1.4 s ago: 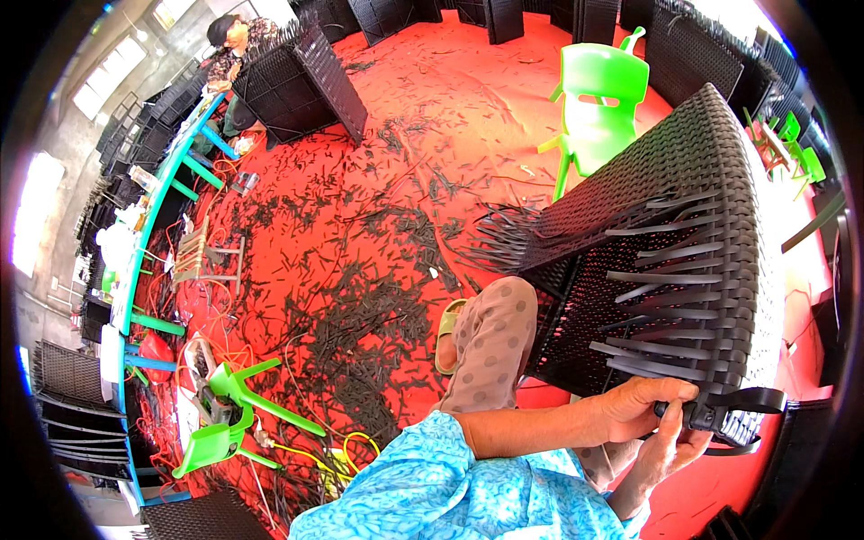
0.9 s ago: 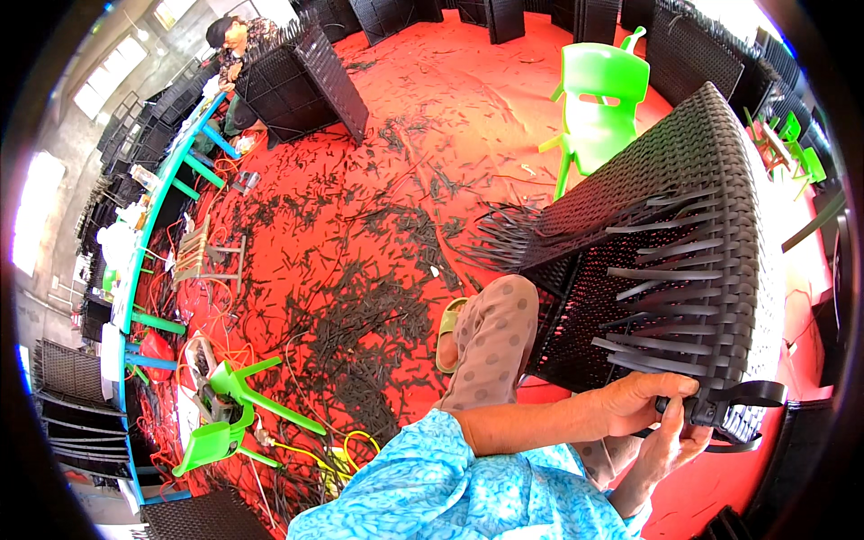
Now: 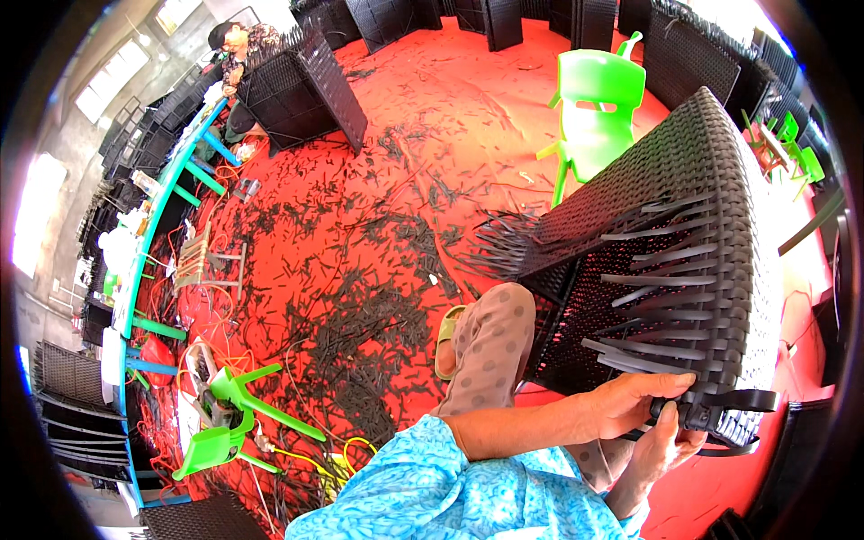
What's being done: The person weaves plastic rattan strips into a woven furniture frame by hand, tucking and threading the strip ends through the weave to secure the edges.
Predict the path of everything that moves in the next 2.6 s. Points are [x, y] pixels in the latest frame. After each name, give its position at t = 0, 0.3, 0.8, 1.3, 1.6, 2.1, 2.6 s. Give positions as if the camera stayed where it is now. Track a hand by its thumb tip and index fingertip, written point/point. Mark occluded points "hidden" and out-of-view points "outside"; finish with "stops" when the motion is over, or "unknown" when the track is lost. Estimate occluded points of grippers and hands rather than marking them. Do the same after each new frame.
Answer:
black plastic rattan strip: [744, 400] [744, 398] [746, 398] [746, 400] [746, 398] [722, 421] [731, 418]
left hand: [682, 378]/[697, 399] [681, 378]/[697, 394] [680, 376]/[697, 385] [681, 371]/[699, 386] [683, 370]/[697, 389] [642, 411]/[644, 413] [653, 397]/[692, 375]
right hand: [668, 410]/[691, 393] [668, 411]/[690, 392] [667, 408]/[692, 388] [669, 411]/[698, 392] [673, 409]/[694, 394] [634, 411]/[671, 390] [647, 410]/[682, 389]

